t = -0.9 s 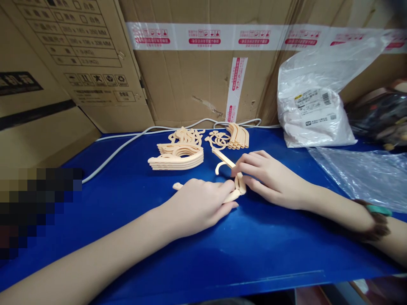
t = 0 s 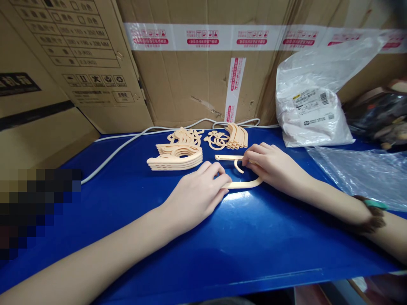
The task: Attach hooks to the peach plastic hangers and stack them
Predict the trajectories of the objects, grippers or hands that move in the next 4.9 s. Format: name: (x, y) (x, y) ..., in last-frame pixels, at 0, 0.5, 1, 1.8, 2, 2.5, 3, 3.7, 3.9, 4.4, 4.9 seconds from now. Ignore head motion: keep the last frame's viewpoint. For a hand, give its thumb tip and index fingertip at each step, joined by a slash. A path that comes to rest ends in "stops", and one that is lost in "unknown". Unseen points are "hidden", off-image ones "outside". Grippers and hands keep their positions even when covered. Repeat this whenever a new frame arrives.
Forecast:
peach plastic folding hanger: (248, 176) (248, 178) (245, 174) (242, 174) (242, 174) (242, 174) (242, 167) (245, 160) (247, 159) (248, 156) (248, 154)
small peach plastic hook piece: hidden hidden hidden hidden hidden (211, 120) (214, 171) (215, 169) (215, 168) (215, 169) (219, 173)
right hand: (250, 163)/(246, 168) (251, 163)/(245, 169) (242, 151)/(237, 152) (195, 139)/(205, 138) (195, 139)/(204, 139) (220, 126)/(226, 136) (230, 187)/(227, 190) (232, 185)/(237, 184) (233, 181)/(236, 180) (238, 177)/(236, 175) (234, 179)/(233, 174)

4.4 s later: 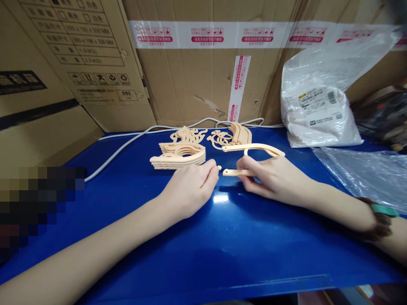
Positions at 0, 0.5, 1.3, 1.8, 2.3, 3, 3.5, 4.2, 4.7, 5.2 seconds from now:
peach plastic folding hanger: (253, 156) (253, 154) (253, 156) (254, 152) (253, 158) (251, 161) (246, 165) (248, 164) stops
small peach plastic hook piece: (219, 169) (223, 172) (223, 175) (223, 177) (222, 177) (225, 176) (226, 179) hidden hidden hidden
left hand: (219, 168)/(210, 183) (224, 173)/(213, 187) (225, 181)/(213, 183) (228, 179)/(217, 191) (227, 186)/(212, 184) (228, 183)/(211, 183) (231, 186)/(213, 182) (230, 184)/(213, 183) (226, 187)/(214, 186) (225, 186)/(212, 188)
right hand: (242, 177)/(240, 175) (238, 179)/(237, 174) (238, 182)/(237, 181) (238, 181)/(236, 177) (236, 187)/(239, 184) (236, 186)/(239, 188) (236, 188)/(244, 194) (236, 187)/(240, 192) (236, 189)/(243, 195) (236, 188)/(237, 191)

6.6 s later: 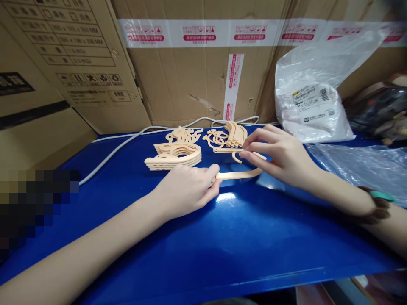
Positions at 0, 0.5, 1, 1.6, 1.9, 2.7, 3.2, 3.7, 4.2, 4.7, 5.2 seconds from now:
peach plastic folding hanger: (244, 171) (246, 171) (252, 187) (253, 186) (252, 183) (251, 182) (249, 180) (249, 180) (248, 181) (244, 186) (241, 189)
small peach plastic hook piece: (213, 180) (215, 181) (219, 202) (229, 175) (236, 176) (239, 179) (239, 178) (240, 180) (240, 180) (231, 184) (230, 182)
left hand: (218, 179)/(209, 182) (219, 181)/(210, 184) (214, 210)/(217, 208) (214, 189)/(225, 195) (213, 183)/(227, 191) (227, 192)/(222, 192) (222, 185)/(223, 186) (223, 185)/(225, 183) (222, 183)/(226, 180) (220, 183)/(224, 180) (221, 176)/(217, 177)
right hand: (244, 155)/(243, 158) (246, 156)/(238, 158) (245, 158)/(236, 159) (248, 157)/(238, 161) (249, 155)/(239, 158) (251, 156)/(240, 158) (250, 157)/(240, 160) (248, 159)/(239, 161) (247, 165)/(238, 169) (244, 176)/(236, 181) (244, 178)/(237, 182)

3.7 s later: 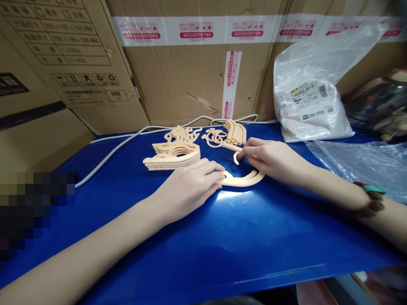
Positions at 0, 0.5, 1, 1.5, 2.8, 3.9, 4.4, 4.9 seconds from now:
peach plastic folding hanger: (248, 179) (247, 180) (243, 185) (240, 188) (219, 191) (215, 184) (212, 183) (210, 182)
small peach plastic hook piece: (239, 179) (239, 180) (230, 183) (229, 181) (220, 170) stops
left hand: (222, 184)/(224, 182) (221, 183)/(225, 180) (219, 182)/(223, 180) (219, 176)/(216, 176) (213, 177)/(214, 175) (209, 174)/(213, 176) (216, 161)/(215, 159) (182, 124)/(171, 124)
right hand: (247, 158)/(238, 160) (246, 163)/(236, 168) (243, 175)/(235, 180) (243, 177)/(236, 181) (231, 202)/(228, 195) (234, 187)/(232, 177) (233, 188)/(237, 181) (235, 187)/(233, 180)

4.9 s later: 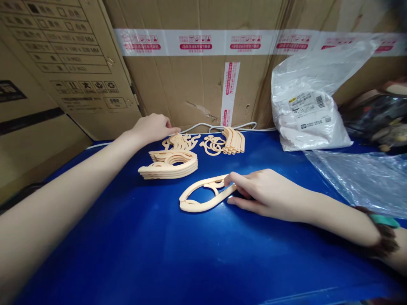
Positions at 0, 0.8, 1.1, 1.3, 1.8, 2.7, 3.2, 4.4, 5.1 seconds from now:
peach plastic folding hanger: (206, 193) (207, 193) (207, 193) (207, 193) (207, 193) (213, 195) (212, 195) (214, 193) (217, 185)
small peach plastic hook piece: (175, 138) (174, 123) (208, 137) (231, 185) (225, 192) (234, 182) (236, 191) (234, 176) (236, 178)
left hand: (180, 131)/(169, 131) (180, 108)/(173, 108) (203, 119)/(196, 122) (227, 170)/(215, 173) (227, 182)/(215, 194) (215, 189)/(209, 194) (213, 191)/(209, 192) (231, 212)/(233, 208) (226, 199)/(229, 199)
right hand: (232, 200)/(230, 191) (231, 202)/(229, 191) (242, 170)/(242, 161) (240, 168)/(239, 165) (230, 204)/(234, 199) (227, 194)/(248, 189) (226, 198)/(247, 201) (235, 179)/(245, 187) (238, 180)/(254, 194)

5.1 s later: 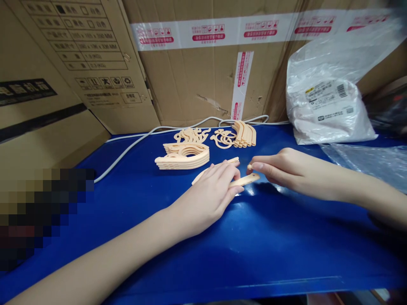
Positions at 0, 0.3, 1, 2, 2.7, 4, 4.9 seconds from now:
small peach plastic hook piece: (251, 167) (252, 167) (259, 165) (249, 169) stops
left hand: (241, 187)/(243, 187) (241, 182)/(241, 186) (239, 178)/(237, 183) (239, 180)/(242, 182) (237, 180)/(241, 177) stops
right hand: (253, 169)/(268, 183) (254, 168)/(271, 183) (253, 175)/(267, 183) (250, 175)/(254, 180) (245, 174)/(257, 182) (247, 174)/(257, 180) (247, 177)/(256, 178)

